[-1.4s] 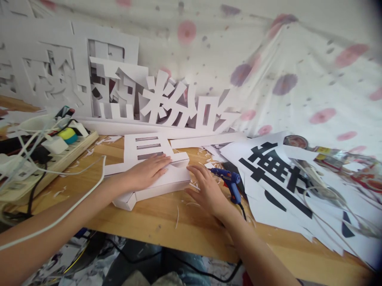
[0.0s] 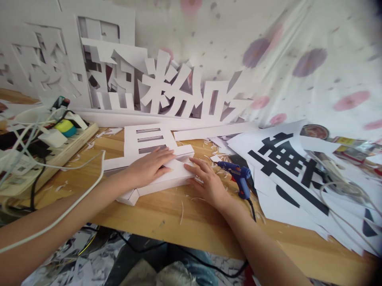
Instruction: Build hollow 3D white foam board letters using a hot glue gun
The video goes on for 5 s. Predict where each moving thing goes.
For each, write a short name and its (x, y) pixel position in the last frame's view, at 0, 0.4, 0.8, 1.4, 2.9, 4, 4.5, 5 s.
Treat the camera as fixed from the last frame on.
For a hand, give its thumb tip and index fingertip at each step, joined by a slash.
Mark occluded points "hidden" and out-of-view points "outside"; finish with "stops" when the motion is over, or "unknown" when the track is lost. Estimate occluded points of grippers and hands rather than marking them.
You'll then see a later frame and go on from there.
left hand: (171, 167)/(177, 157) (173, 172)/(183, 166) (170, 172)/(183, 167) (169, 167)/(174, 143) (167, 169)/(174, 144) (166, 169)/(176, 145) stops
right hand: (191, 178)/(183, 166) (191, 178)/(182, 166) (191, 180)/(183, 166) (144, 189)/(167, 162) (183, 173)/(196, 163) (211, 171)/(213, 184) (207, 173)/(209, 186) (206, 180)/(201, 179)

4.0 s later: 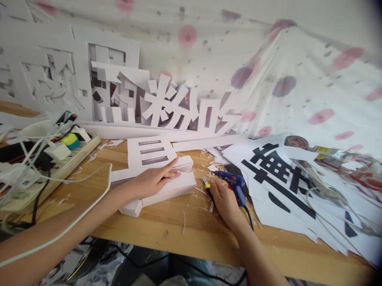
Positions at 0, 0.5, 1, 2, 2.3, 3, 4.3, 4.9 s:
right hand: (211, 180)/(212, 192) (207, 182)/(209, 195) (206, 189)/(201, 188) (204, 184)/(209, 197) (204, 187)/(202, 190) (205, 184)/(203, 191) (206, 185)/(203, 186) (206, 185)/(205, 189)

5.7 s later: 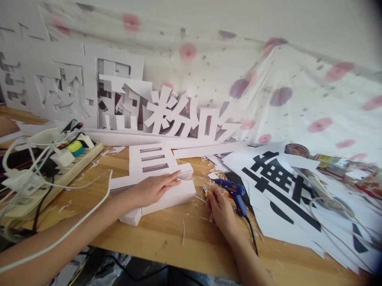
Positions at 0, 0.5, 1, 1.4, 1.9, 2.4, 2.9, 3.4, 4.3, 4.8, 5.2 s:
right hand: (209, 191)/(209, 201) (206, 192)/(208, 200) (204, 194)/(206, 198) (204, 193)/(205, 200) (203, 191)/(208, 205) (199, 194)/(203, 204) (201, 195)/(202, 200) (202, 193)/(205, 202) (201, 193)/(205, 205) (199, 193)/(206, 204) (202, 193)/(201, 202)

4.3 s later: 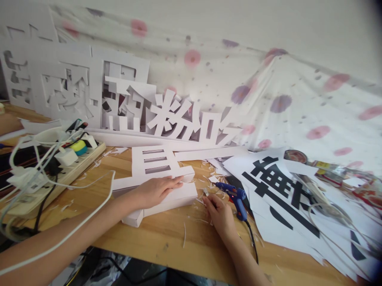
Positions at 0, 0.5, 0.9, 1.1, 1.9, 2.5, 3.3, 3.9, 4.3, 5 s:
left hand: (172, 188)/(183, 183) (172, 188)/(183, 184) (172, 188)/(184, 183) (172, 188)/(184, 184) (173, 189)/(186, 182) (177, 202)/(186, 184) (175, 201)/(186, 185) (175, 200)/(186, 184) (174, 206)/(185, 185) (174, 201)/(186, 181)
right hand: (203, 196)/(207, 208) (201, 196)/(208, 207) (203, 196)/(202, 205) (203, 197)/(202, 203) (195, 187)/(190, 184) (191, 192)/(188, 183) stops

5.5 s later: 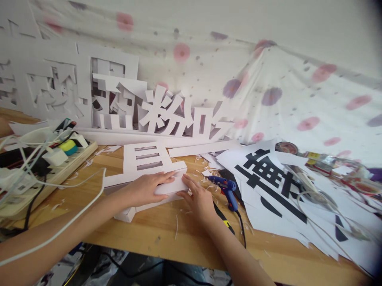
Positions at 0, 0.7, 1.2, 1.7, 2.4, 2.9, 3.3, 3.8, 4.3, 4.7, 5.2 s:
left hand: (165, 195)/(177, 177) (165, 196)/(176, 179) (167, 195)/(179, 191) (167, 195)/(179, 193) (168, 195)/(179, 193) (167, 194)/(179, 192) (167, 195)/(179, 192) (163, 173)/(172, 165) (160, 171)/(168, 164) stops
right hand: (180, 191)/(180, 179) (181, 190)/(179, 178) (181, 189)/(179, 179) (180, 192)/(180, 178) (182, 191)/(181, 179) (183, 189)/(181, 179) (183, 189)/(181, 179) (186, 186)/(181, 181) (192, 180)/(191, 181) (184, 188)/(189, 203) (178, 196)/(181, 202)

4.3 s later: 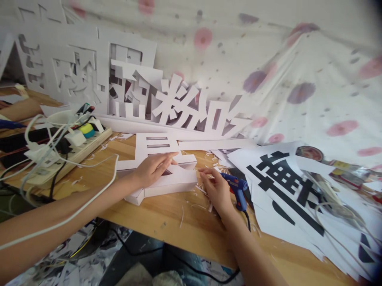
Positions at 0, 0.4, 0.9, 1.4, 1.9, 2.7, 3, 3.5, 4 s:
white 3D foam board character: (158, 162) (157, 163) (155, 162) (156, 162) (157, 163) (155, 166) (148, 164) (146, 161) (152, 156)
left hand: (170, 160)/(179, 154) (170, 161)/(178, 155) (168, 160)/(176, 154) (164, 155)/(170, 148) (137, 198)/(125, 175) (143, 213)/(136, 191) (156, 232)/(163, 203) (147, 202)/(136, 179) (162, 187)/(164, 175)
right hand: (201, 173)/(200, 174) (193, 179)/(196, 195) (185, 187)/(188, 193) (175, 187)/(168, 172) (176, 187)/(169, 172) (187, 183)/(183, 159) (189, 161)/(188, 145) (169, 200)/(182, 175) (184, 179)/(190, 165)

